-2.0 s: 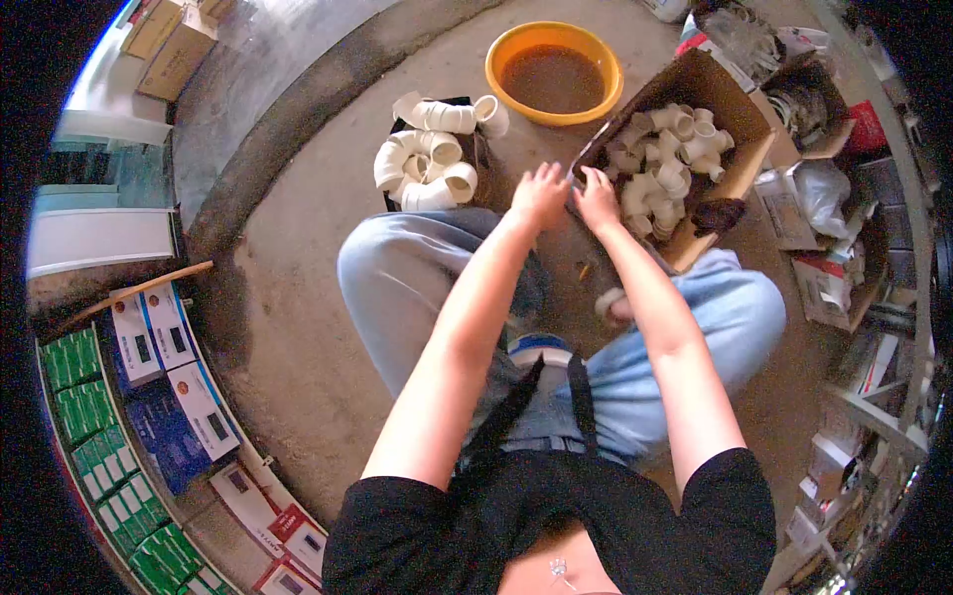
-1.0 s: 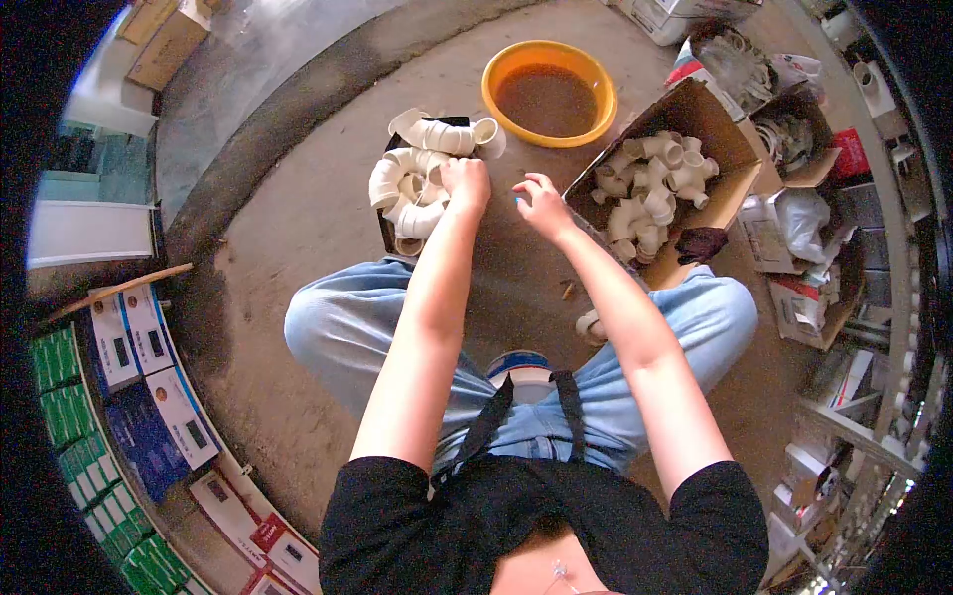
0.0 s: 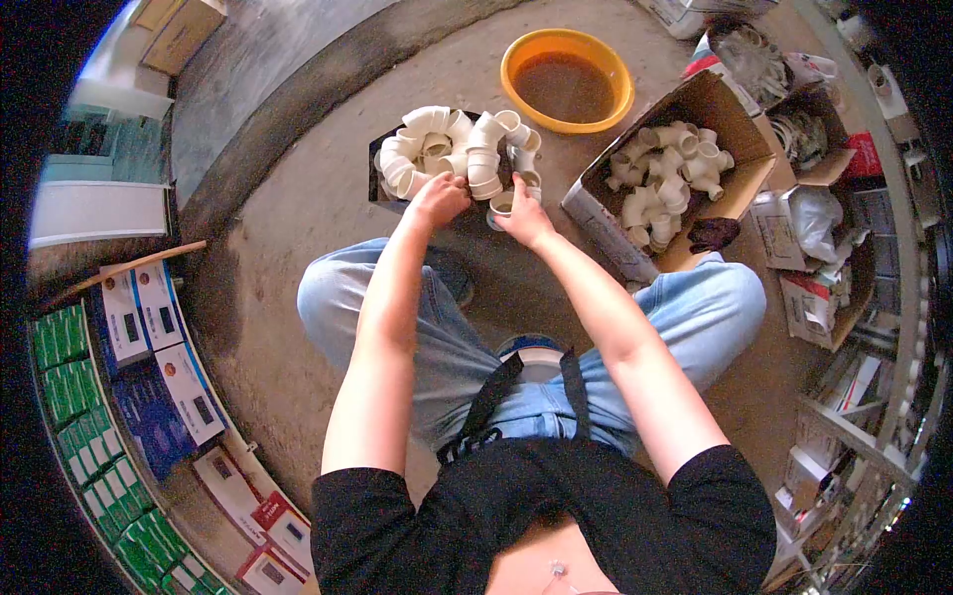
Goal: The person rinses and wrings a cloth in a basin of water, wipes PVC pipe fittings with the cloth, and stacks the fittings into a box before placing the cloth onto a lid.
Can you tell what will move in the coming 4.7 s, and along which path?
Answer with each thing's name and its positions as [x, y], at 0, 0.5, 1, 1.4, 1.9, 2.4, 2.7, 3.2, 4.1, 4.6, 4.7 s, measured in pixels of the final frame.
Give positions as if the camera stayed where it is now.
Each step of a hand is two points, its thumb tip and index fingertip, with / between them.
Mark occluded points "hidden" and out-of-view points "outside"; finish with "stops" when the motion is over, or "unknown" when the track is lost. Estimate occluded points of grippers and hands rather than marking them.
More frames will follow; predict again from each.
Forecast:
small bunch of white PVC fittings: [503, 158] [507, 152] [515, 154] [551, 168] [608, 155] [688, 153] [710, 176] [673, 189] [636, 196] [646, 193] [644, 192]
left hand: [455, 203]/[451, 207] [498, 161]/[466, 147] [507, 144]/[474, 133] [540, 119]/[534, 117] [622, 97]/[609, 90] [728, 85]/[708, 72] [750, 116]/[734, 105] [700, 150]/[679, 135] [644, 168]/[626, 163] [644, 184]/[644, 168] [635, 189]/[630, 171]
right hand: [495, 216]/[519, 172] [501, 209]/[525, 166] [524, 190]/[551, 152] [563, 179]/[595, 140] [642, 164]/[670, 137] [737, 168]/[768, 147] [749, 188]/[775, 169] [695, 201]/[719, 179] [647, 204]/[665, 191] [672, 196]/[689, 197] [667, 198]/[678, 199]

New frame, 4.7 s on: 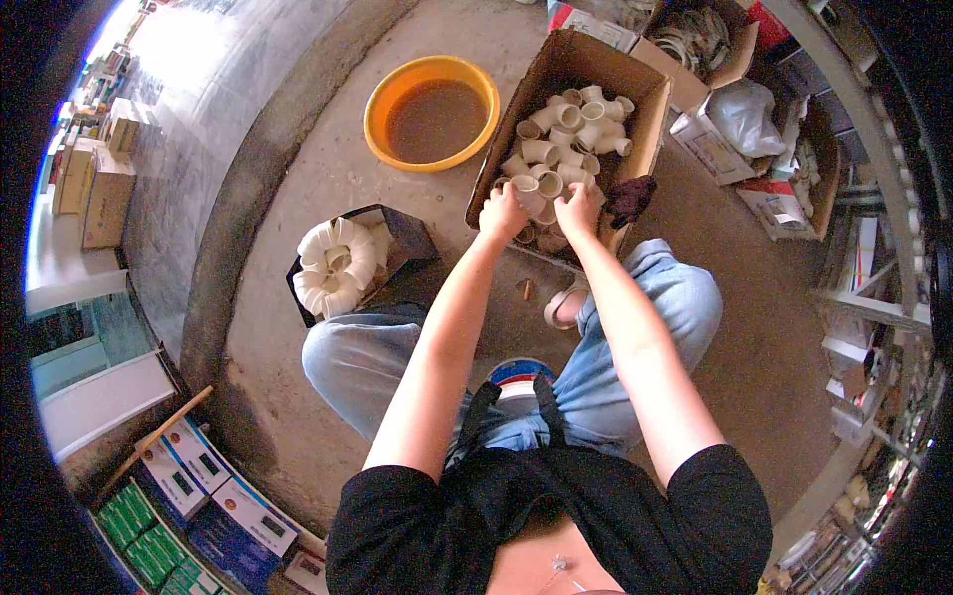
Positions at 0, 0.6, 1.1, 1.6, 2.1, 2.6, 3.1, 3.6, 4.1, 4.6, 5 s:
ring-shaped bunch of white PVC elbows: [337, 265] [337, 265] [337, 265] [335, 260] [338, 256] [335, 252] [343, 251] [321, 249] [343, 198] [451, 167] [535, 189]
left hand: [521, 205]/[510, 188] [485, 218]/[488, 194] [409, 245]/[400, 230] [318, 290]/[301, 281] [328, 285]/[296, 297] [315, 282]/[290, 290] [318, 281]/[290, 269] [287, 284]/[253, 271] [304, 269]/[257, 248] [404, 238]/[365, 191] [494, 233]/[475, 178]
right hand: [558, 195]/[572, 188] [506, 221]/[511, 180] [421, 253]/[407, 222] [368, 297]/[354, 261] [353, 307]/[343, 262] [347, 289]/[344, 258] [347, 260]/[349, 250] [312, 258]/[313, 218] [380, 194]/[383, 181] [486, 169]/[515, 148] [569, 195]/[612, 168]

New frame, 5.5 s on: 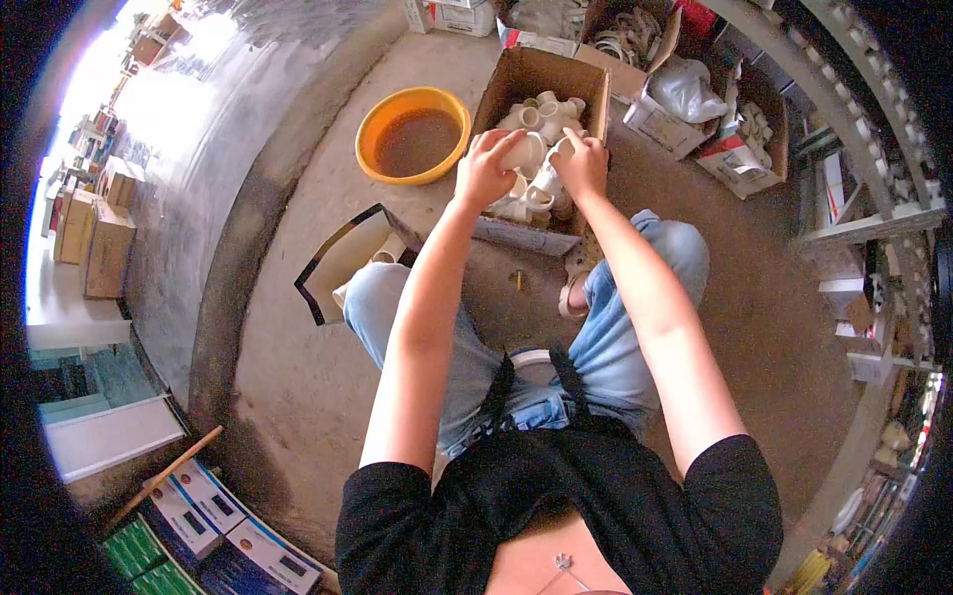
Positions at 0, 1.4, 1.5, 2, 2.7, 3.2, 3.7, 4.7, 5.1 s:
bunch of long white PVC tee fittings: [372, 269] [372, 269] [372, 269] [372, 269] [372, 269] [372, 269] [372, 261] [345, 240] [333, 221]
left hand: [508, 167]/[524, 133] [509, 158]/[505, 150] [507, 174]/[503, 164] [475, 199]/[473, 180] [374, 247]/[365, 243] [373, 271]/[364, 262] [374, 262]/[360, 245] [340, 235]/[327, 207] [321, 218]/[301, 185]
right hand: [555, 155]/[566, 128] [529, 191]/[534, 175] [522, 197]/[525, 179] [490, 196]/[488, 173] [394, 243]/[382, 229] [395, 256]/[388, 253] [397, 247]/[380, 235] [367, 240]/[366, 200] [343, 202]/[362, 180]

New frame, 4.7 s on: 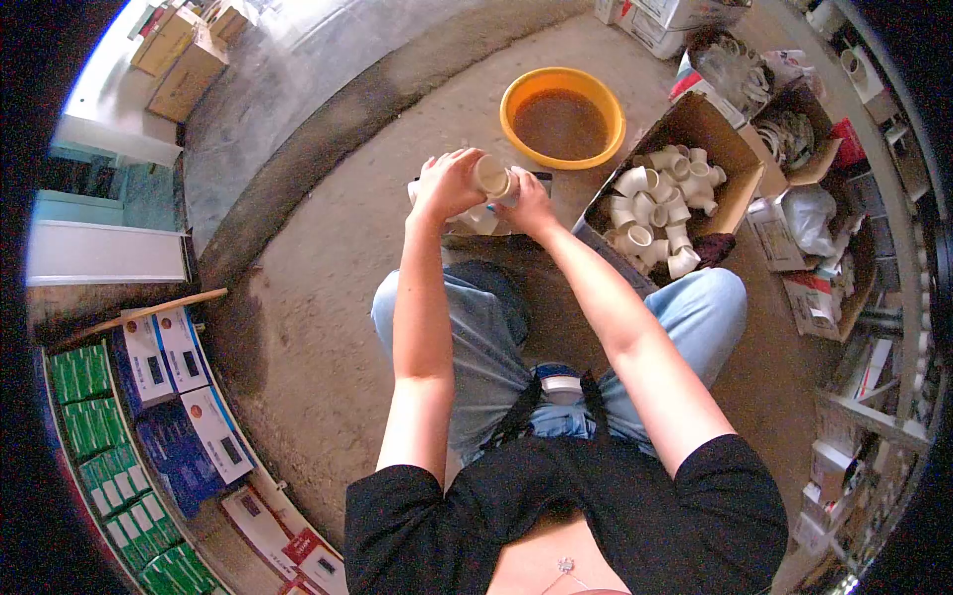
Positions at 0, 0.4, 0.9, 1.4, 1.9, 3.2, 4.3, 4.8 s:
bunch of long white PVC tee fittings: [476, 195] [487, 173] [552, 142] [671, 160] [733, 157] [691, 165] stops
dark maroon cloth: [715, 248] [715, 248] [715, 248] [715, 248] [715, 248] [715, 248] [725, 252] [682, 237]
left hand: [483, 193]/[483, 157] [481, 170]/[478, 124] [557, 142]/[556, 84] [705, 160]/[727, 117] [765, 150]/[782, 122] [671, 168]/[679, 143] [659, 261]/[670, 251] [688, 252]/[695, 222]
right hand: [495, 205]/[514, 166] [505, 163]/[534, 151] [589, 135]/[615, 133] [715, 162]/[733, 165] [768, 161]/[781, 170] [675, 232]/[696, 221] [712, 231]/[714, 231] [702, 222]/[699, 226]

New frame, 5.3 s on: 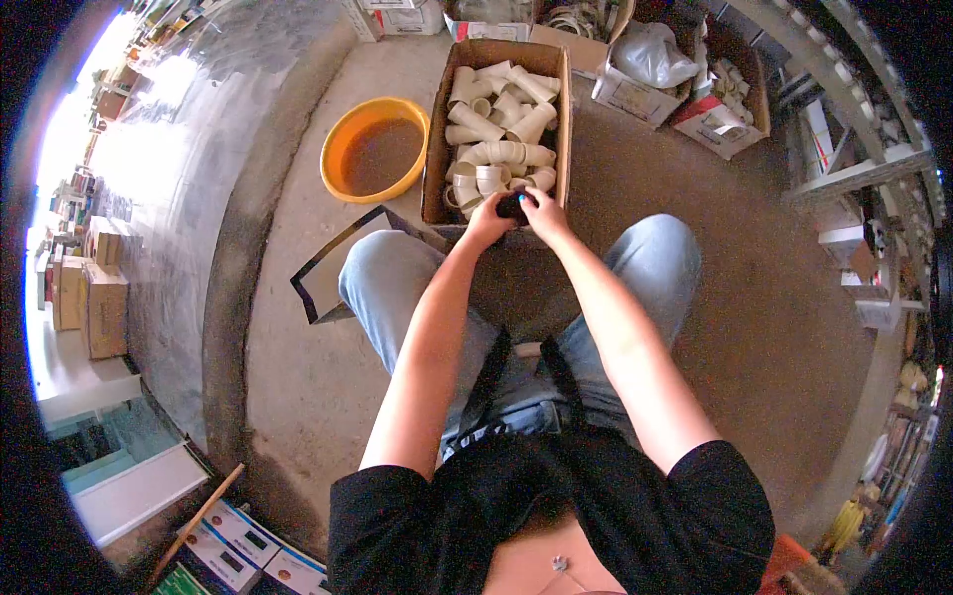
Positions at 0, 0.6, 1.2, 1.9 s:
dark maroon cloth: [512, 207] [540, 191] [589, 194] [717, 532]
left hand: [515, 221]/[511, 193] [544, 212]/[524, 181] [575, 183]/[550, 166] [699, 544]/[692, 504]
right hand: [521, 198]/[527, 187] [547, 198]/[556, 171] [634, 198]/[640, 167] [723, 569]/[756, 497]

